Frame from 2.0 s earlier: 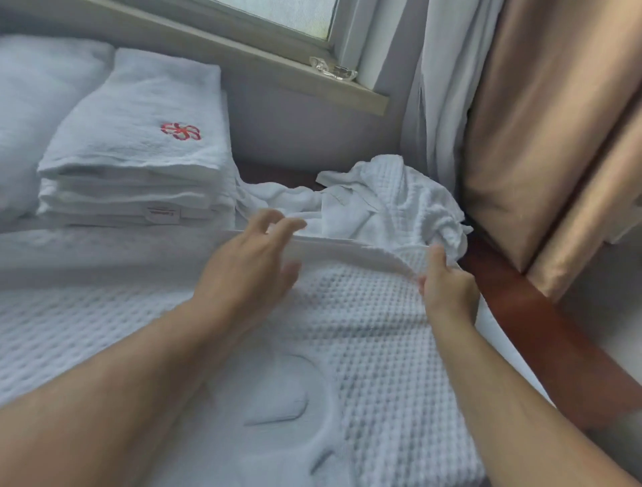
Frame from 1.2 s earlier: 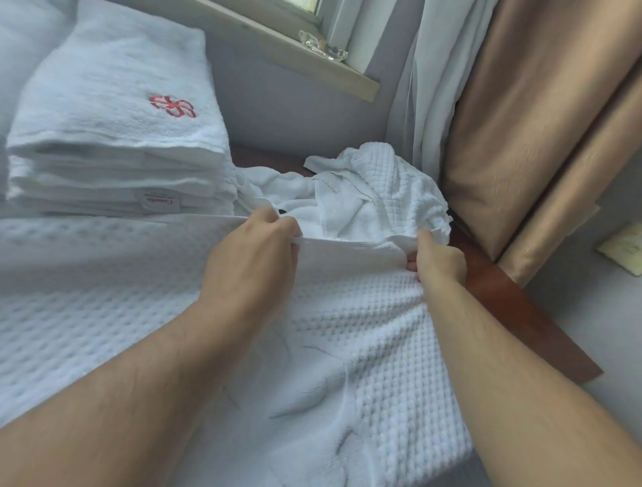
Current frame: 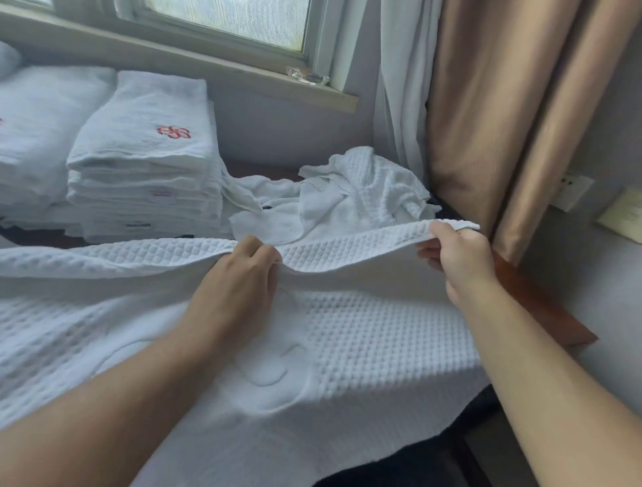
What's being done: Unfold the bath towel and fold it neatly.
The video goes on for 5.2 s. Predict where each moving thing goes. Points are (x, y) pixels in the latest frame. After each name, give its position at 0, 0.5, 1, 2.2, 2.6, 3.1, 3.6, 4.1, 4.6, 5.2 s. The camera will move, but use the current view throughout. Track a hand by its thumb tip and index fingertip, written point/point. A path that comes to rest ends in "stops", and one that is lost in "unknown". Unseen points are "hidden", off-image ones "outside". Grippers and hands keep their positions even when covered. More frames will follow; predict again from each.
white waffle-textured bath towel: (246, 367) (246, 361) (277, 400) (261, 390) (264, 411) (276, 427) (271, 408) (264, 424) (189, 391) (200, 366)
left hand: (275, 259)/(273, 266) (272, 238)/(270, 238) (322, 310)/(319, 309) (322, 344)/(313, 339) (331, 340)/(333, 338) (323, 336)/(310, 354) (343, 351)/(321, 349) (321, 355)/(323, 343) (164, 352)/(168, 302) outside
right hand: (429, 223)/(422, 231) (428, 253)/(428, 279) (476, 244)/(464, 257) (472, 277)/(482, 302) (463, 265)/(481, 259) (480, 281)/(477, 267) (464, 276)/(468, 293) (392, 275)/(414, 264) (214, 324)/(231, 286) (230, 274)/(224, 253)

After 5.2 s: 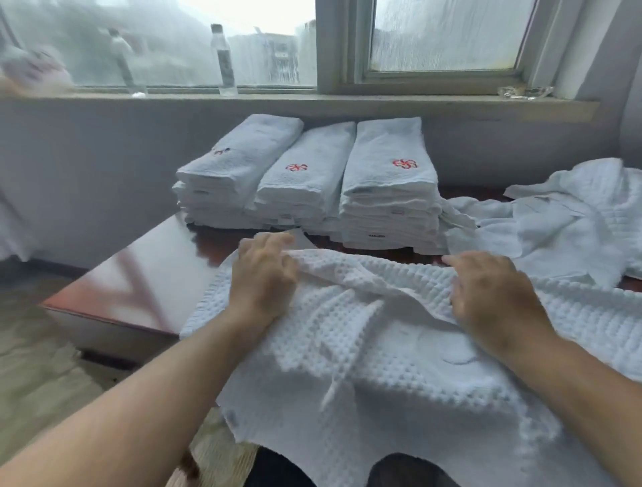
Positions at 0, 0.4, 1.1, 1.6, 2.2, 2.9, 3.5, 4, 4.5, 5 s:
white waffle-textured bath towel: (426, 356) (390, 366) (372, 374) (376, 386) (380, 376) (366, 339) (410, 348) (400, 342) (417, 377) (385, 329)
left hand: (286, 252)/(290, 235) (255, 259)/(226, 227) (203, 255)/(202, 262) (210, 269)/(229, 256) (258, 290)/(255, 265) (553, 366)/(546, 324) (614, 386)/(622, 349) (570, 338)/(553, 313) (476, 312)/(468, 278) (535, 359)/(544, 345)
right hand: (456, 283)/(447, 264) (364, 313)/(372, 273) (366, 325)/(361, 309) (361, 344)/(354, 341) (367, 331)/(370, 280) outside outside (631, 323)/outside (640, 312)/outside outside

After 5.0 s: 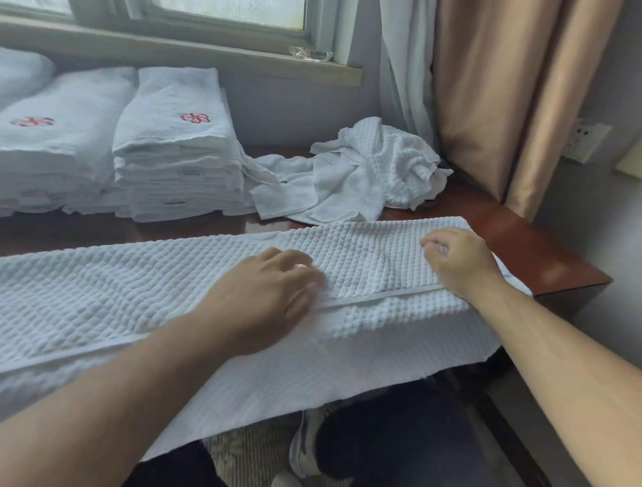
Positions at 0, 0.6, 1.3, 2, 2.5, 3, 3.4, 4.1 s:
white waffle-textured bath towel: (196, 301) (269, 309) (279, 311) (262, 282) (303, 276) (305, 295) (281, 276) (277, 284)
left hand: (315, 287)/(327, 273) (406, 325)/(406, 288) (411, 316)/(411, 283) (392, 254)/(385, 279) (363, 196)/(370, 210) (363, 219)/(360, 220) (295, 191)/(296, 205) (72, 322)/(94, 284)
right hand: (428, 246)/(419, 244) (512, 323)/(501, 327) (528, 323)/(538, 303) (509, 259)/(508, 229) (479, 193)/(489, 218) (444, 214)/(464, 213) (319, 228)/(337, 238) (176, 398)/(164, 356)

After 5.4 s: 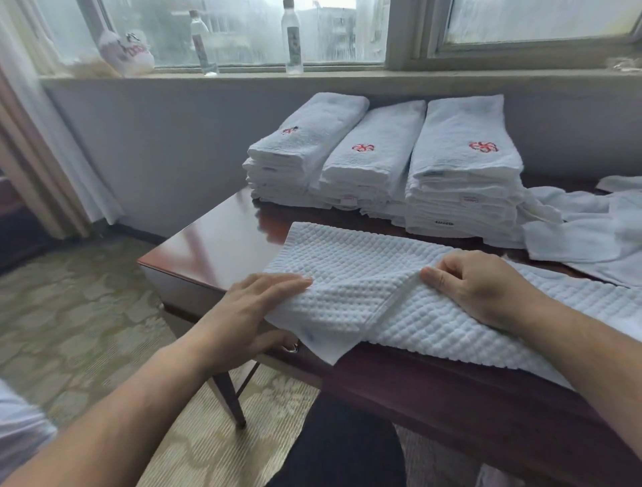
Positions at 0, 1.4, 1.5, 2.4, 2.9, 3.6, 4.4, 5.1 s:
white waffle-textured bath towel: (476, 336) (491, 323) (492, 313) (487, 304) (534, 321) (523, 322) (525, 326) (519, 318)
left hand: (296, 338)/(311, 278) (270, 226)/(271, 249) (270, 229)/(269, 246) (377, 238)/(375, 224) (432, 324)/(452, 288) (447, 272)/(430, 240) (453, 291)/(442, 256) (452, 261)/(441, 241)
right hand: (419, 267)/(441, 291) (445, 260)/(463, 278) (451, 232)/(465, 247) (474, 250)/(500, 279) (541, 254)/(549, 268) (557, 271)/(573, 293) (562, 278)/(569, 297) (542, 279)/(548, 275)

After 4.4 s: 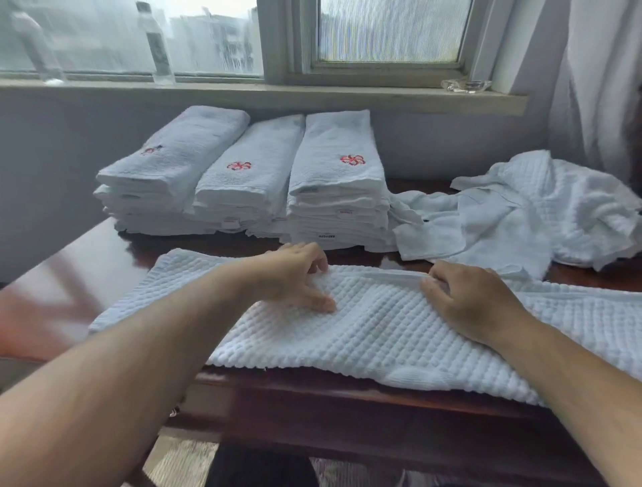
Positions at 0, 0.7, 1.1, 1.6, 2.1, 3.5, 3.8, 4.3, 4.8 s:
white waffle-textured bath towel: (401, 326) (394, 322) (379, 322) (374, 318) (378, 318) (384, 320) (357, 307) (364, 322) (357, 301)
left hand: (337, 306)/(327, 271) (328, 278)/(321, 256) (314, 292)/(285, 258) (531, 337)/(504, 289) (536, 342)/(509, 285) (530, 339)/(508, 289) (471, 318)/(465, 279) (333, 283)/(330, 259) (179, 273)/(165, 257)
right hand: (424, 276)/(432, 292) (407, 281)/(413, 275) (391, 316)/(388, 277) (583, 304)/(593, 288) outside (590, 303)/(626, 290) (537, 299)/(571, 288) (385, 307)/(393, 283) (250, 299)/(246, 267)

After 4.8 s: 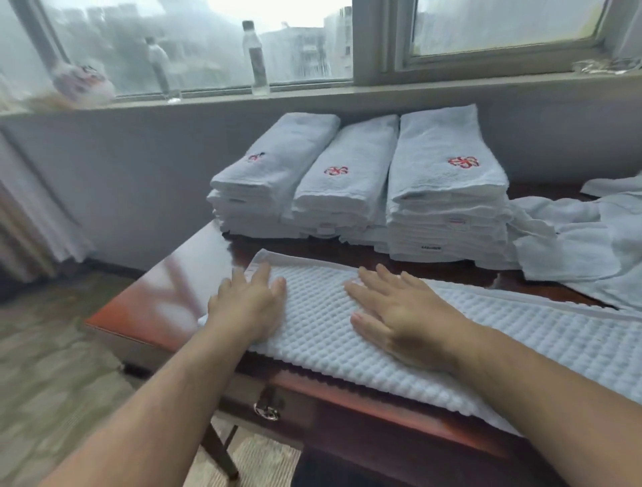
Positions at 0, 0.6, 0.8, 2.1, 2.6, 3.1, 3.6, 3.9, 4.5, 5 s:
white waffle-textured bath towel: (471, 326) (471, 329) (472, 326) outside outside outside outside outside outside (479, 263)
left hand: (278, 277)/(264, 260) (286, 290)/(243, 285) (274, 296)/(233, 293) outside outside outside (607, 320)/(555, 272) (639, 342)/(570, 345) (638, 269)/outside (442, 82)/outside
right hand: (351, 312)/(344, 276) (352, 314)/(343, 279) (353, 313)/(344, 278) outside outside outside outside outside outside (525, 75)/(516, 67)

